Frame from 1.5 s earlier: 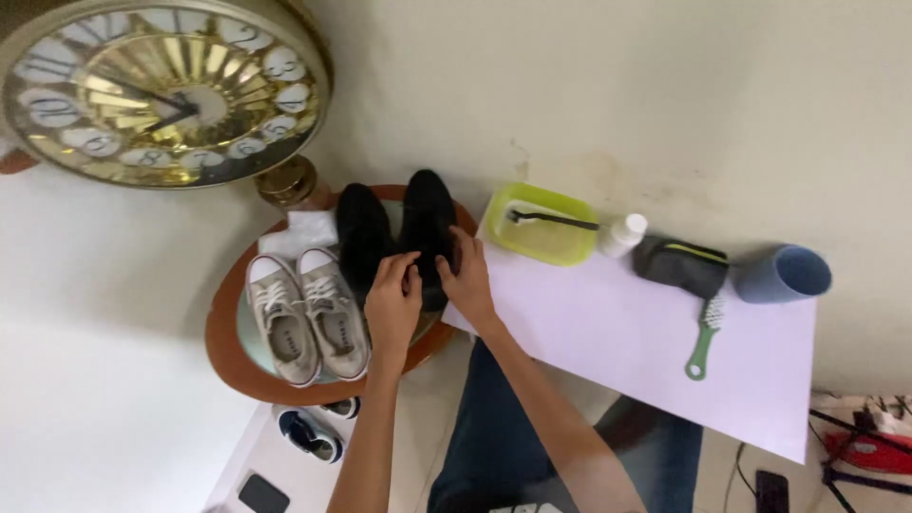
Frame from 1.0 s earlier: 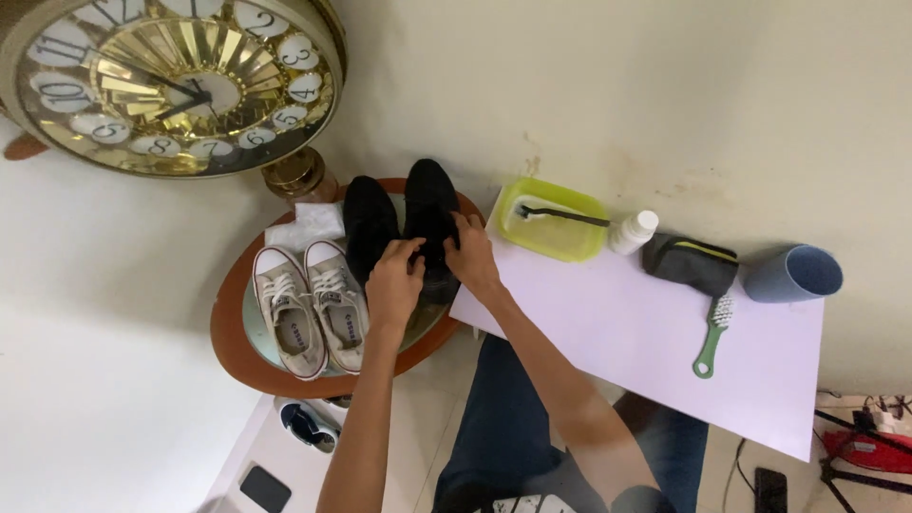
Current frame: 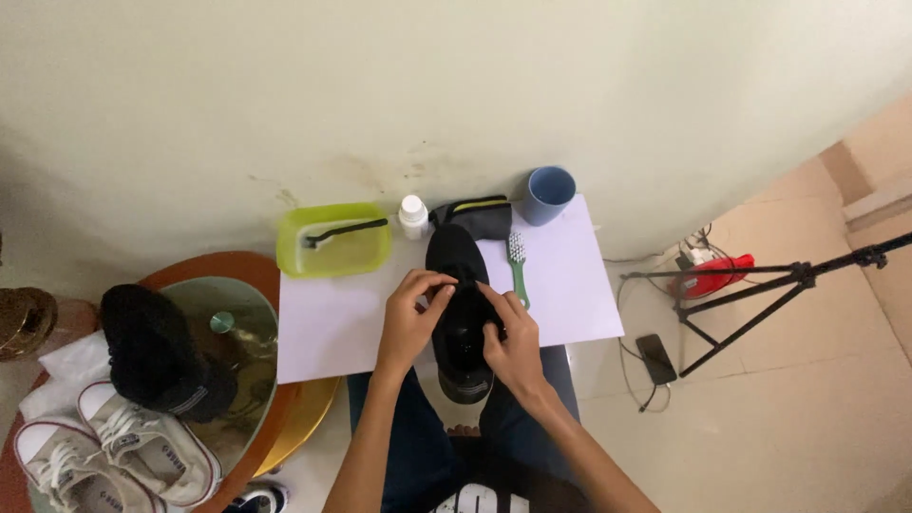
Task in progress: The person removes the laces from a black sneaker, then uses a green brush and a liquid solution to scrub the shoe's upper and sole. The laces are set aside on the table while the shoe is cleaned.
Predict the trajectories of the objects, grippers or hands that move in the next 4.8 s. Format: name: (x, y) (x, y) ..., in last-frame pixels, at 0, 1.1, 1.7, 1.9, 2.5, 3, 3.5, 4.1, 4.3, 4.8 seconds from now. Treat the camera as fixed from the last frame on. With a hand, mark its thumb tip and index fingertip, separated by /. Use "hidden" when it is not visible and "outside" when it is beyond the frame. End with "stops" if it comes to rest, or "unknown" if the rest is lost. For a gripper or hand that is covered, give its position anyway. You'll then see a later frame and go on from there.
black shoelace: (459, 281) (454, 277) (461, 285) (467, 283) (441, 287) (437, 293) (450, 287) (434, 270) (436, 282) (419, 267)
left hand: (453, 285)/(456, 279) (430, 259)/(438, 256) (455, 290)/(421, 247) (446, 299)/(423, 248) (429, 311)/(420, 260) (442, 308)/(422, 265) (447, 308)/(418, 255) (432, 254)/(417, 217) (453, 287)/(418, 259) (417, 280)/(423, 292)
right hand: (496, 324)/(478, 286) (465, 291)/(460, 274) (472, 295)/(466, 281) (496, 277)/(487, 275) (468, 290)/(460, 269) (452, 283)/(452, 284) (462, 265)/(449, 288) (453, 280)/(443, 281) (459, 274)/(446, 279) (451, 283)/(445, 271)

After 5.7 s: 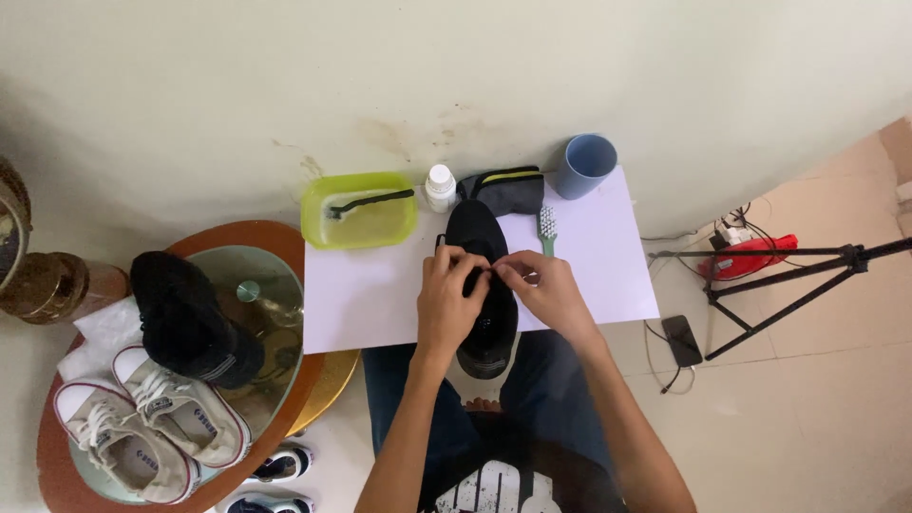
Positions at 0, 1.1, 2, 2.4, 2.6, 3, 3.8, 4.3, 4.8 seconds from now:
black shoelace: (484, 265) (519, 248) (461, 266) (451, 261) (457, 261) (442, 256) (443, 256) (438, 247) (415, 242)
left hand: (486, 275)/(483, 272) (482, 284)/(479, 271) (459, 264)/(455, 263) (434, 258)/(443, 252) (454, 260)/(451, 260) (432, 245)/(433, 246) (452, 268)/(451, 280) (445, 259)/(447, 277) (397, 252)/(407, 250)
right hand: (496, 268)/(496, 262) (522, 258)/(515, 246) (479, 274)/(470, 267) (480, 269)/(464, 257) (489, 267)/(464, 257) (495, 259)/(467, 250) (500, 260)/(472, 254) (501, 256)/(476, 245) (506, 254)/(483, 236)

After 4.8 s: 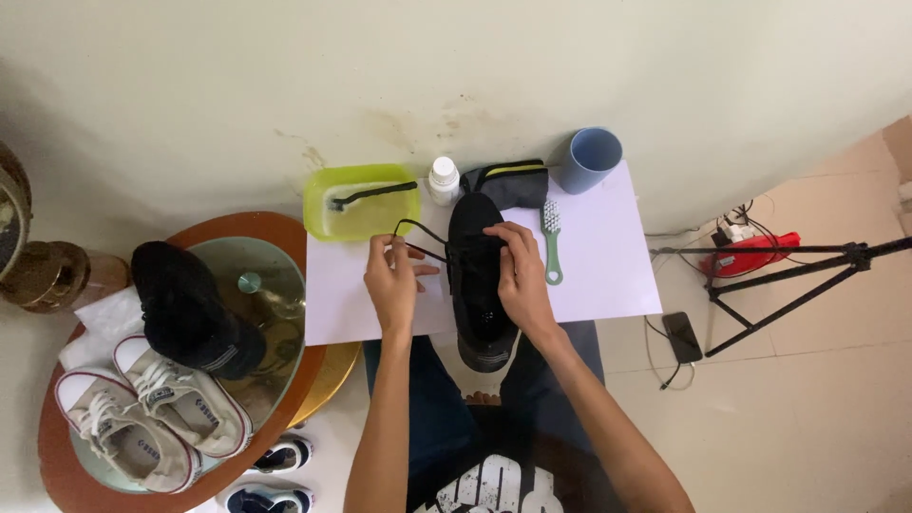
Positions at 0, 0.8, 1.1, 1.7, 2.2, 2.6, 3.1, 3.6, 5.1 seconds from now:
black shoelace: (418, 235) (417, 236) (422, 230) (456, 250) (499, 236) (517, 249) (524, 228) (521, 249) (460, 250)
left hand: (399, 245)/(409, 243) (400, 245)/(405, 241) (419, 248)/(419, 243) (454, 257)/(441, 265) (517, 283)/(476, 256) (512, 283)/(470, 257) (512, 283)/(463, 250) (513, 282)/(464, 249) (459, 245)/(455, 250)
right hand: (509, 248)/(486, 229) (509, 250)/(490, 233) (513, 243)/(502, 245) (502, 257)/(502, 252) (501, 228)/(501, 226) (508, 257)/(514, 254) (532, 221)/(530, 230) (525, 251)/(537, 257) (491, 264)/(472, 233)

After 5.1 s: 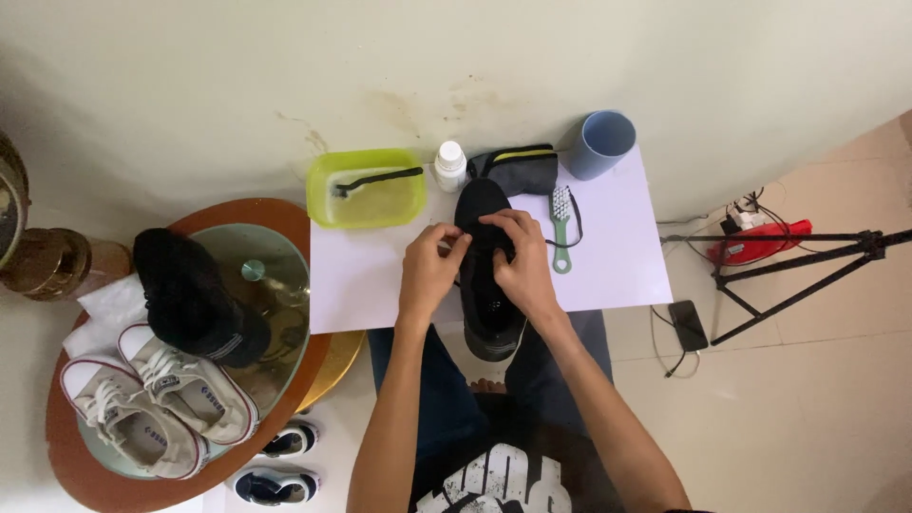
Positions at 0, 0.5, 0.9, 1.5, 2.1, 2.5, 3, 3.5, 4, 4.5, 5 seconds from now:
black shoelace: (467, 238) (460, 232) (459, 232) (444, 225) (434, 235) (435, 232) (430, 235) (442, 237) (430, 240) (447, 245) (427, 246)
left hand: (467, 233)/(462, 238) (468, 230)/(461, 238) (467, 235)/(463, 244) (453, 227)/(454, 231) (436, 220)/(441, 233) (447, 225)/(451, 237) (429, 236)/(433, 232) (459, 232)/(460, 234) (434, 236)/(441, 233) (438, 250)/(443, 257) (483, 260)/(467, 215)
right hand: (499, 253)/(481, 220) (499, 253)/(485, 218) (499, 252)/(484, 223) (499, 253)/(484, 222) (500, 251)/(485, 223) (501, 249)/(486, 224) (501, 252)/(486, 225) (501, 251)/(485, 225) (498, 248)/(487, 224) (502, 241)/(505, 232) (502, 213)/(495, 212)

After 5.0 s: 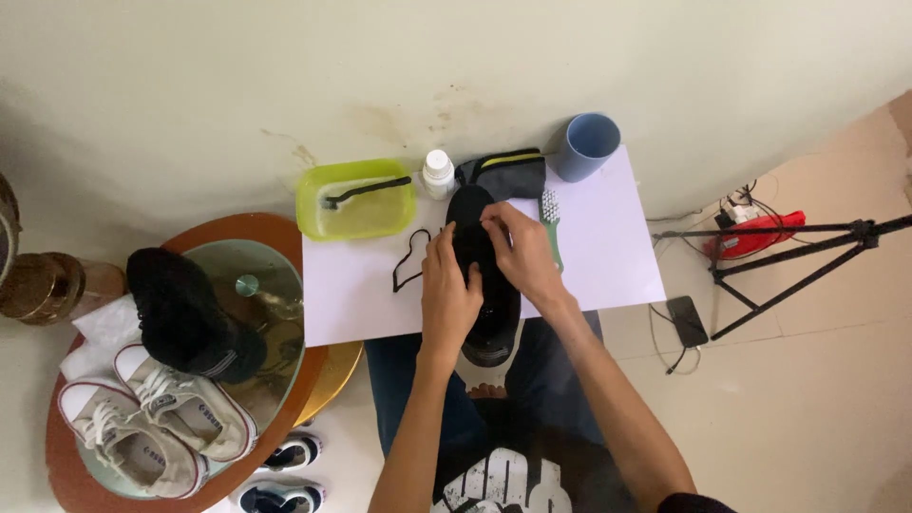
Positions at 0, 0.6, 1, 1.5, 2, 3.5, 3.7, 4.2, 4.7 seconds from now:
black shoelace: (416, 256) (490, 240) (498, 237) (495, 236) (509, 228) (413, 246) (445, 241) (449, 237) (451, 236)
left hand: (472, 267)/(455, 223) (458, 270)/(446, 226) (459, 270)/(445, 226) (459, 270)/(447, 227) (456, 273)/(445, 227) (446, 234)/(454, 234) (449, 238)/(452, 235) (443, 229)/(446, 235) (443, 223)/(447, 226)
right hand: (489, 220)/(483, 220) (512, 247)/(509, 240) (506, 242)/(499, 230) (500, 240)/(493, 229) (519, 229)/(505, 211) (511, 249)/(491, 218) (478, 244)/(467, 233) (478, 255)/(465, 229) (478, 259)/(466, 230)

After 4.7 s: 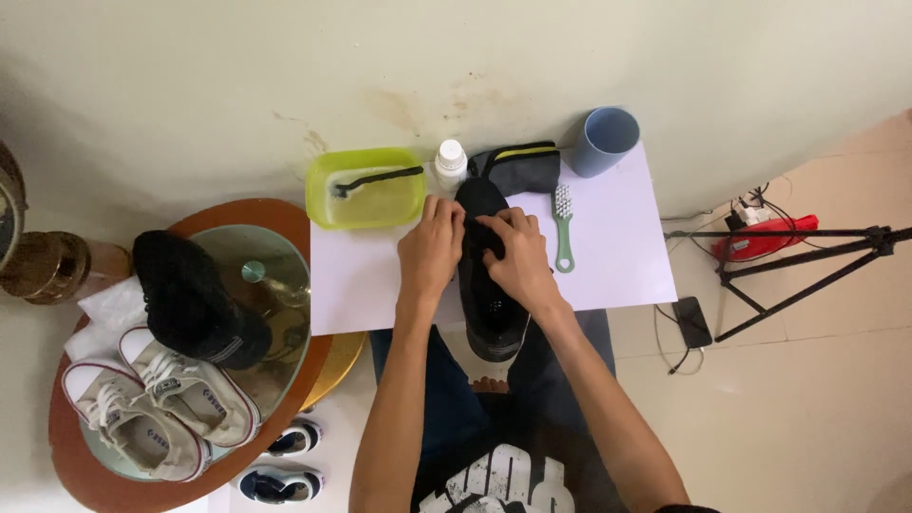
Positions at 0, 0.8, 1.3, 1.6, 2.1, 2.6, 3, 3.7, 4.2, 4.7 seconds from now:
black shoelace: (463, 228) (457, 228) (457, 230) (450, 226) (446, 236) (442, 241) (445, 239) (429, 232) (425, 219) (432, 208)
left hand: (456, 214)/(460, 218) (461, 224)/(453, 227) (462, 224)/(452, 233) (442, 225)/(440, 221) (429, 225)/(434, 225) (438, 218)/(438, 224) (460, 225)/(452, 236) (419, 207)/(416, 213) (421, 221)/(422, 214) (458, 221)/(446, 228)

